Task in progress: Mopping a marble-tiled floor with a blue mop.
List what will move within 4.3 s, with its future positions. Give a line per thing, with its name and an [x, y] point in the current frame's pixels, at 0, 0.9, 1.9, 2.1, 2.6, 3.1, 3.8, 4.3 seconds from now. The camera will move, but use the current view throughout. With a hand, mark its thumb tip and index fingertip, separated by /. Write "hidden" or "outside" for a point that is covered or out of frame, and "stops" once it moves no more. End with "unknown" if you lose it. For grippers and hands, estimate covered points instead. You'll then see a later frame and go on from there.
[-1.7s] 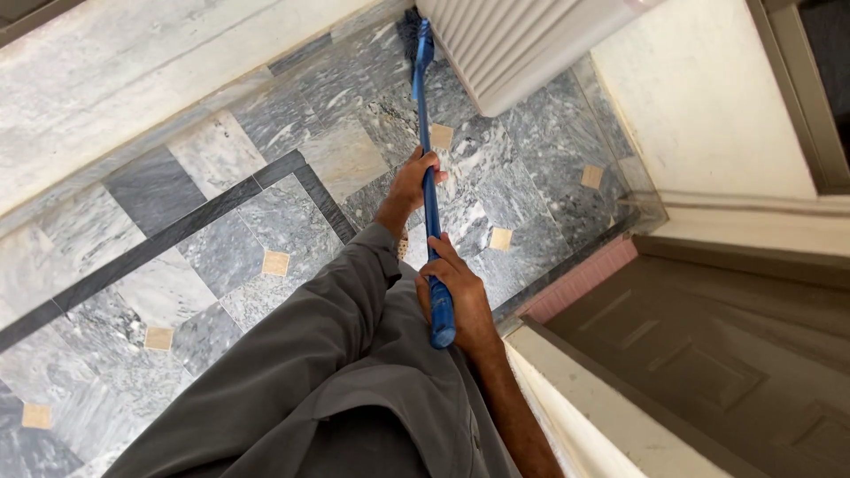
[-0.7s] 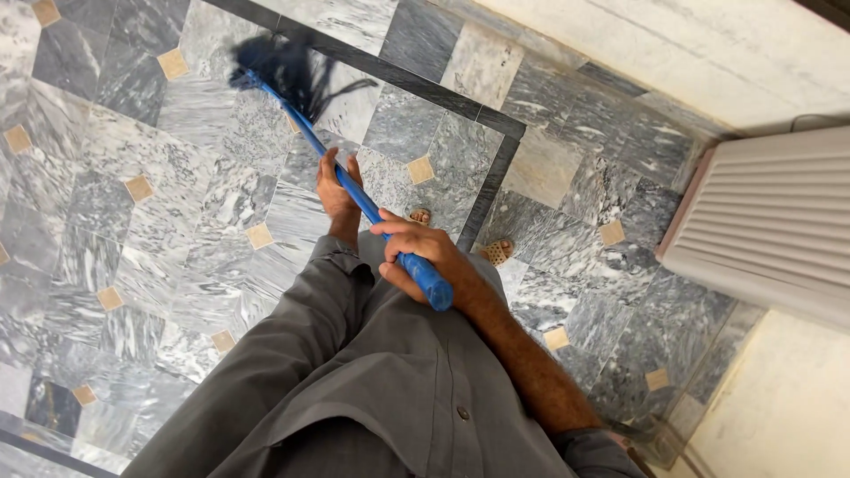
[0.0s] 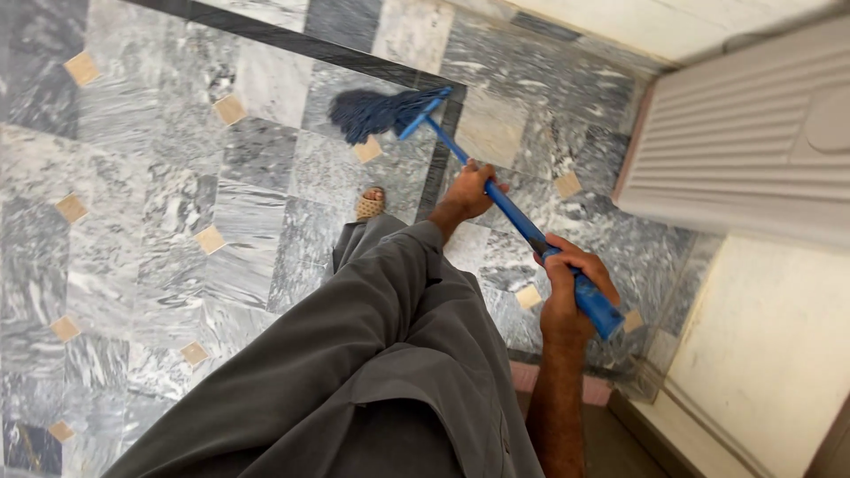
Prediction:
blue string mop: [464, 158] [261, 271] [134, 212] [212, 100] [335, 46] [88, 71] outside outside
left hand: [506, 190]/[492, 180] [312, 255]/[308, 254] [215, 187]/[192, 190] [290, 117]/[283, 105] [394, 109]/[386, 98] [195, 106]/[195, 95] outside [30, 79]/[18, 95]
right hand: [549, 255]/[552, 255] [243, 442]/[262, 420] [188, 257]/[190, 249] [272, 162]/[279, 160] [248, 136]/[256, 141] outside outside outside

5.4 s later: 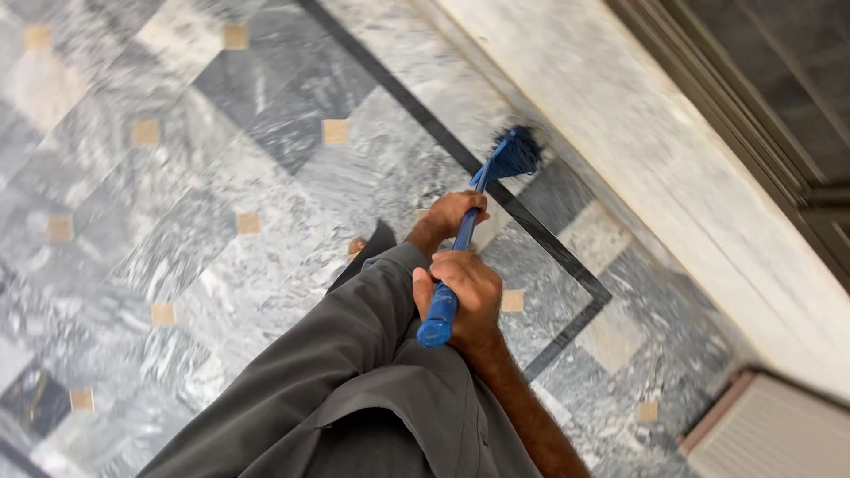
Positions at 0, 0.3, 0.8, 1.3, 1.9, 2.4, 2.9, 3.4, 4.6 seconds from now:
blue string mop: [477, 194] [298, 165] [116, 214] [166, 40] outside outside outside outside outside
left hand: [488, 220]/[482, 215] [350, 182]/[343, 182] [197, 202]/[178, 207] [256, 77]/[239, 79] [373, 5]/[362, 8] outside [1, 64]/outside outside outside
right hand: [417, 270]/[436, 270] [249, 291]/[262, 280] [185, 282]/[187, 267] [224, 19]/[223, 9] outside outside outside outside outside

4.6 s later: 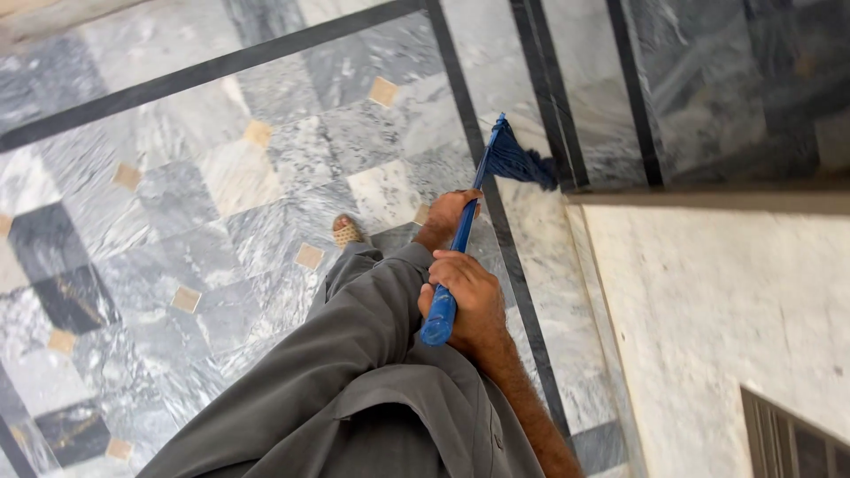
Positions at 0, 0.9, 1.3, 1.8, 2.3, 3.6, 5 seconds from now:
blue string mop: [475, 189] [124, 130] outside outside outside outside outside
left hand: [474, 208]/[481, 196] [191, 140]/[173, 143] [262, 40]/[241, 40] outside outside [122, 20]/[102, 26] [472, 54]/[475, 50]
right hand: [426, 286]/[434, 278] [217, 199]/[204, 184] outside outside outside outside outside

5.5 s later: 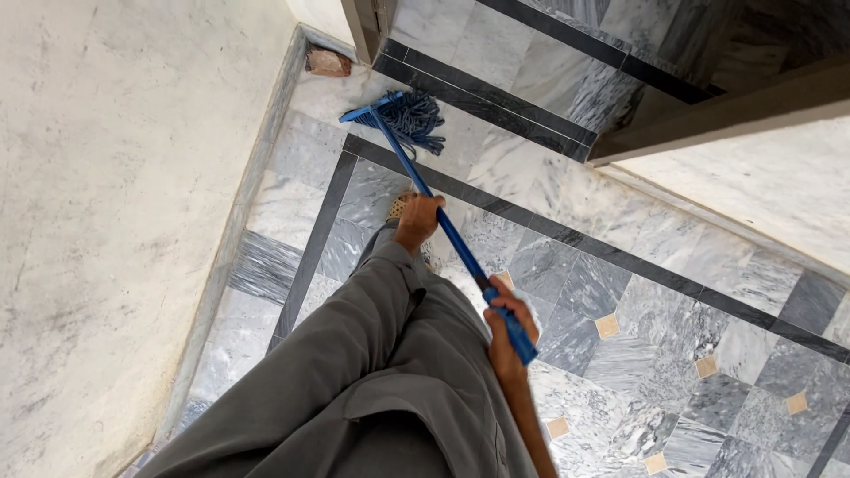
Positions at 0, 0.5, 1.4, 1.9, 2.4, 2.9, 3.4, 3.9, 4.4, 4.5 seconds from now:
blue string mop: [425, 190] [454, 79] [454, 98] [478, 32] outside outside [434, 94] [442, 182] [430, 112] [426, 86]
left hand: [438, 209]/[441, 207] [463, 120]/[470, 117] [459, 162]/[467, 148] [482, 118]/[491, 104] [502, 9]/outside [470, 39]/[478, 32] [470, 143]/[447, 142] [467, 263]/[452, 263] [443, 197]/[426, 198] [439, 170]/[423, 175]
right hand: [488, 315]/[492, 307] [507, 175]/[514, 175] [493, 214]/[496, 204] [567, 101]/[566, 98] outside outside [443, 231]/[447, 161] [450, 304]/[460, 272] [431, 216]/[441, 206] [424, 189]/[434, 181]

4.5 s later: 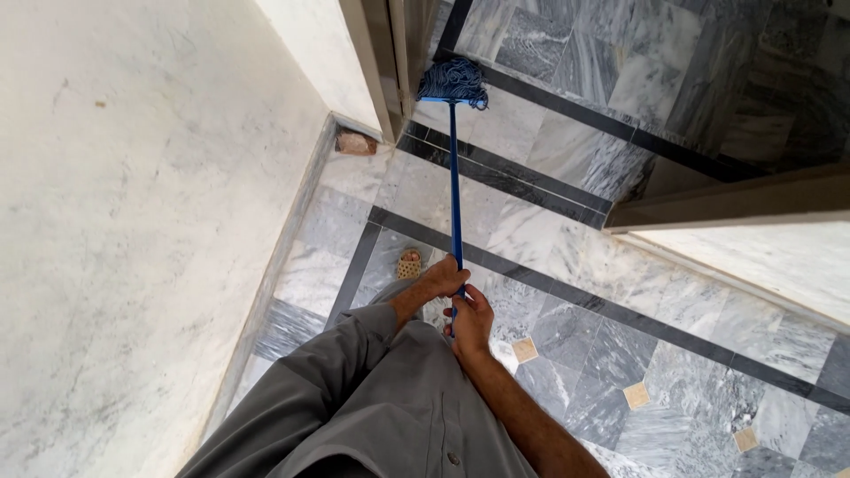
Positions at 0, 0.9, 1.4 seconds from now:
blue string mop: [456, 198] outside outside
left hand: [467, 271]/[451, 272] [508, 86]/[492, 83] outside
right hand: [457, 297]/[465, 285] [498, 67]/[501, 67] outside

